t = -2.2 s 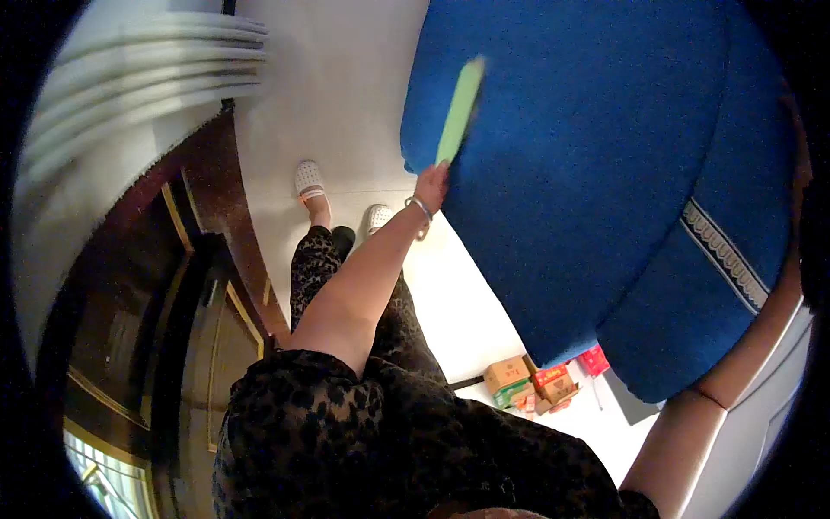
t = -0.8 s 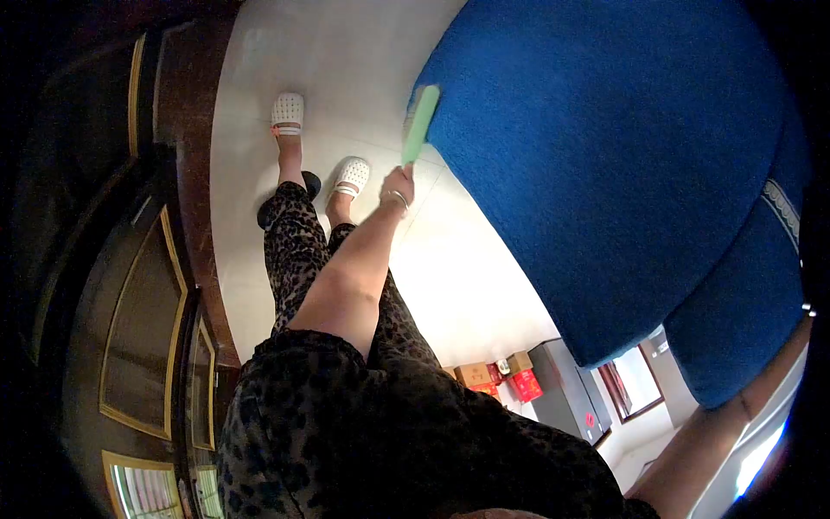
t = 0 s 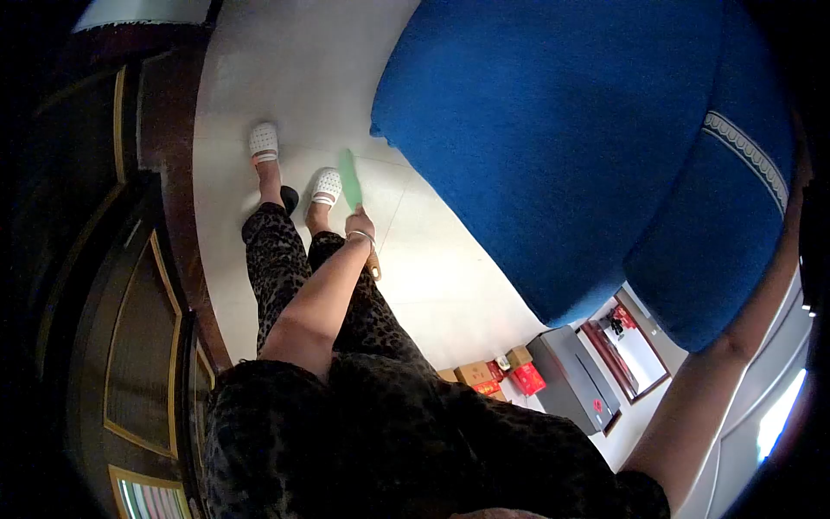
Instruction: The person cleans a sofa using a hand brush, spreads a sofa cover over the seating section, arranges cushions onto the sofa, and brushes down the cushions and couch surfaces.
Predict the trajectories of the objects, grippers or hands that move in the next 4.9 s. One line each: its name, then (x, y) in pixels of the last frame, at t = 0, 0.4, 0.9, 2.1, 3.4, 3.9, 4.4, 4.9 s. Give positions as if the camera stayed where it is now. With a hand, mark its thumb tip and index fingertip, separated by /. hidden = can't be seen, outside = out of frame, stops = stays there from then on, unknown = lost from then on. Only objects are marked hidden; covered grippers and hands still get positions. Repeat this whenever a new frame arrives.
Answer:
light green hand brush: (353, 188) (517, 169) (576, 49) hidden hidden hidden hidden hidden
left hand: (361, 200)/(365, 209) (454, 209)/(450, 204) (521, 90)/(506, 100) unknown

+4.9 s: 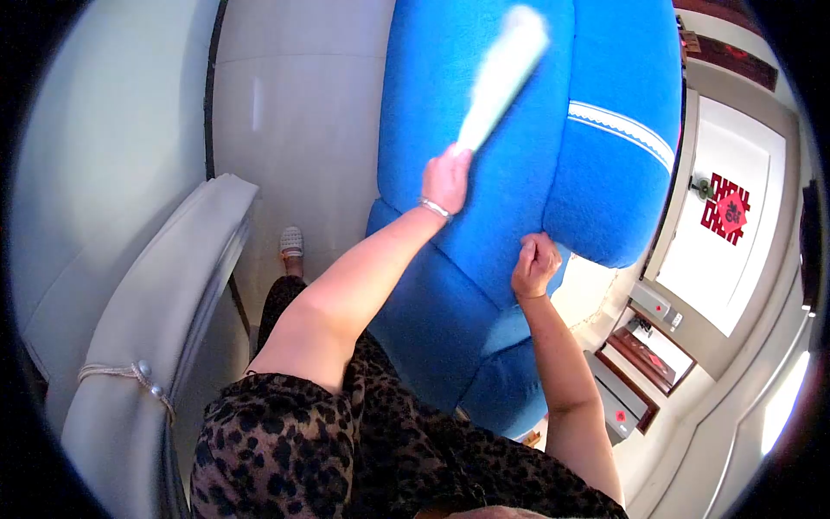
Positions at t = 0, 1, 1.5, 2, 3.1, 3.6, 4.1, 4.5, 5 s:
light green hand brush: (493, 93) (518, 68) (492, 20) outside outside (397, 71) (422, 51) (388, 124) (380, 163)
left hand: (468, 150)/(464, 156) (489, 118)/(480, 136) (466, 61)/(466, 80) (497, 25)/(493, 42) outside/(476, 2) (401, 81)/(399, 98) (414, 71)/(416, 87) (388, 141)/(390, 157) (382, 167)/(385, 184)
right hand: (530, 242)/(525, 243) outside outside outside outside outside outside outside outside

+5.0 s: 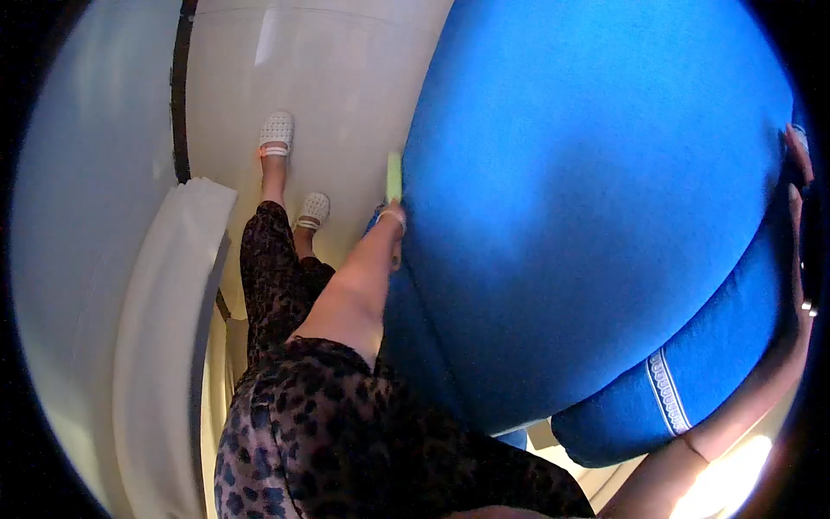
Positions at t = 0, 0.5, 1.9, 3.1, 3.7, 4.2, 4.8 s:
light green hand brush: (394, 183) (374, 225) (392, 213) outside hidden hidden outside
left hand: (395, 192)/(395, 208) (381, 233)/(385, 246) (382, 240)/(380, 246) outside unknown

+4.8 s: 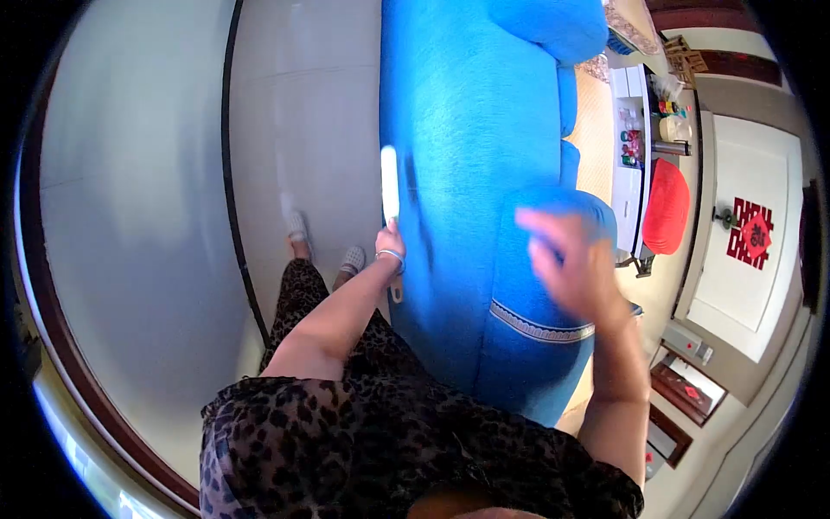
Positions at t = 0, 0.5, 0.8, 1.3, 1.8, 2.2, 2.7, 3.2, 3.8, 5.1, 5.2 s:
light green hand brush: (390, 195) (416, 171) (384, 183) (428, 164) (400, 98) (407, 105) (364, 200) (375, 168) (470, 68) (369, 76) (392, 36)
left hand: (393, 217)/(395, 231) (414, 210)/(411, 219) (389, 208)/(395, 221) (407, 192)/(408, 190) (391, 134)/(399, 146) (397, 134)/(401, 140) (373, 218)/(383, 225) (378, 182)/(382, 196) (431, 98)/(429, 101) (369, 101)/(375, 113) (383, 73)/(387, 84)
right hand: (537, 243)/(528, 217) (461, 65)/(457, 41) (460, 64)/(451, 47) (448, 65)/(448, 51) (445, 61)/(453, 53) (444, 62)/(453, 54) (448, 63)/(453, 55) (455, 66)/(455, 59) (457, 67)/(474, 43) (461, 92)/(464, 75) (461, 91)/(462, 72)

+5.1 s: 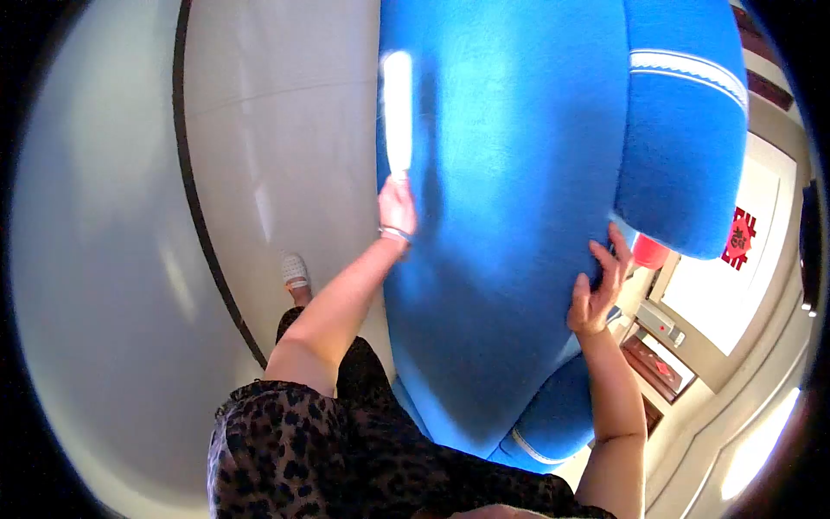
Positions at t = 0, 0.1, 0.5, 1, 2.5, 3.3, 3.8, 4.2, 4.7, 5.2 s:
light green hand brush: (398, 126) (462, 89) (577, 56) (474, 25) (417, 50) (625, 16) outside (408, 38) outside outside
left hand: (401, 174)/(407, 187) (448, 170)/(448, 178) (543, 112)/(526, 113) (466, 62)/(460, 74) (416, 68)/(415, 83) (590, 29)/(574, 25) outside (404, 46)/(399, 63) (410, 5)/(407, 28) outside
right hand: (584, 275)/(594, 245) (586, 275)/(595, 245) (584, 272)/(591, 246) (587, 266)/(589, 248) (598, 288)/(594, 275) (594, 259)/(593, 239) (594, 285)/(589, 275) (587, 265)/(585, 249) (582, 269)/(583, 253) unknown

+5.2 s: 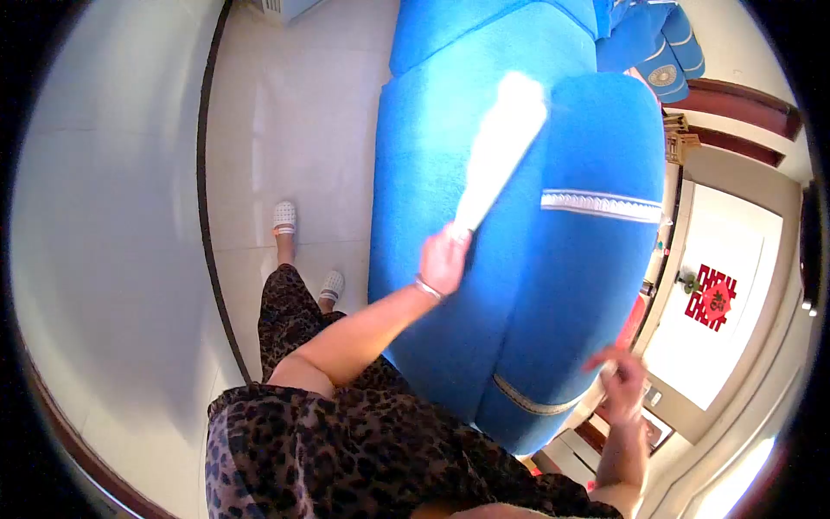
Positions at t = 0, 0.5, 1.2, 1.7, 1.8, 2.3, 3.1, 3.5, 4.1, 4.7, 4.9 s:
light green hand brush: (493, 162) (499, 123) (373, 139) (397, 107) (472, 84) (522, 82) outside (503, 60) (557, 23) (578, 41) (514, 6)
left hand: (465, 231)/(464, 234) (475, 166)/(466, 168) (377, 153)/(380, 169) (400, 142)/(407, 157) (452, 132)/(451, 146) (475, 119)/(462, 122) (410, 20)/(387, 44) (472, 88)/(451, 103) (531, 34)/(493, 41) (555, 38)/(525, 32) (485, 7)/(447, 7)
right hand: (603, 371)/(593, 364) (540, 133)/(531, 114) (521, 153)/(529, 128) (515, 139)/(515, 112) (520, 137)/(519, 110) (527, 129)/(528, 109) (535, 136)/(534, 118) (619, 131)/(610, 106) (627, 66)/(625, 61) stops

